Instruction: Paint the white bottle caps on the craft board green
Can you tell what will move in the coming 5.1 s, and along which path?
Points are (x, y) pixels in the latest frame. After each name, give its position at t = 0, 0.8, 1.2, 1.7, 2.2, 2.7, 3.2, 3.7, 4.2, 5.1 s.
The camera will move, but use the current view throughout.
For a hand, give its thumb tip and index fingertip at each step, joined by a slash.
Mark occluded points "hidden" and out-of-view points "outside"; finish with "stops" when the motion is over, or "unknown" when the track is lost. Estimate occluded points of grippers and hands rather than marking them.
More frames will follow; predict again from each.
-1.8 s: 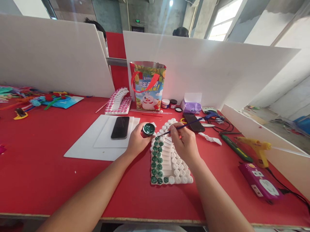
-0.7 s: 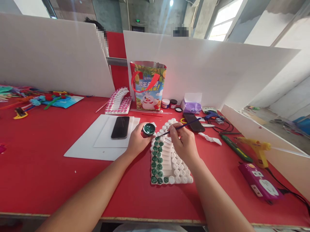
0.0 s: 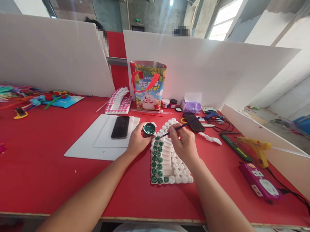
blue paintbrush: (178, 128) (178, 128) (178, 128) (178, 128) (178, 127) (177, 128) (177, 128) (178, 128) (179, 128) (194, 126)
right hand: (171, 127)/(170, 134) (171, 127)/(170, 135) (172, 127)/(171, 135) (172, 127)/(171, 134) (172, 127)/(170, 133) (168, 129)/(167, 134) (169, 129)/(168, 134) (170, 128)/(170, 134) (170, 127)/(170, 134) (186, 121)/(182, 127)

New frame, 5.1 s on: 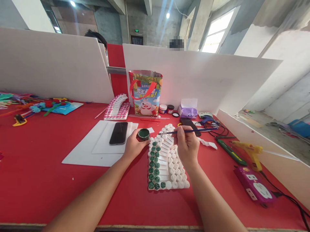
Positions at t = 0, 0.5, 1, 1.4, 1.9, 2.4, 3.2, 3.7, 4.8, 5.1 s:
blue paintbrush: (187, 131) (183, 136) (180, 134) (174, 135) (175, 135) (174, 134) (172, 134) (178, 130) (188, 135) (185, 136)
right hand: (180, 127)/(177, 133) (171, 132)/(168, 131) (167, 134)/(167, 135) (163, 135)/(162, 137) (165, 134)/(164, 137) (163, 134)/(162, 137) (161, 134)/(160, 138) (170, 127)/(170, 132) (182, 132)/(182, 139) (178, 134)/(178, 140)

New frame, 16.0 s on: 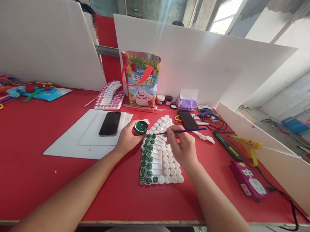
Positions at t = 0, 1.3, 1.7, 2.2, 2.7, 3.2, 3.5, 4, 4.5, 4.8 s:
blue paintbrush: (181, 131) (180, 131) (184, 131) (184, 121) (189, 115) (182, 122) stops
right hand: (170, 130)/(169, 135) (170, 131)/(170, 137) (175, 128)/(173, 133) (176, 118)/(174, 124) (181, 113)/(178, 121) (172, 121)/(171, 128) stops

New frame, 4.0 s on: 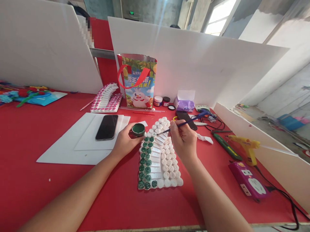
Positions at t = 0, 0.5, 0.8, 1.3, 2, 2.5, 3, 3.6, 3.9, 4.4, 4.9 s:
blue paintbrush: (182, 124) (182, 124) (181, 124) (179, 125) (180, 124) (180, 125) (180, 124) (171, 131) (167, 131) (173, 130) (184, 124)
right hand: (172, 123)/(171, 129) (172, 122)/(172, 128) (171, 123)/(171, 129) (170, 123)/(170, 130) (170, 124)/(170, 131) (171, 123)/(171, 130) (170, 123)/(171, 130) (158, 129)/(155, 133) (155, 130)/(152, 134) (160, 128)/(158, 132) (175, 121)/(173, 128)

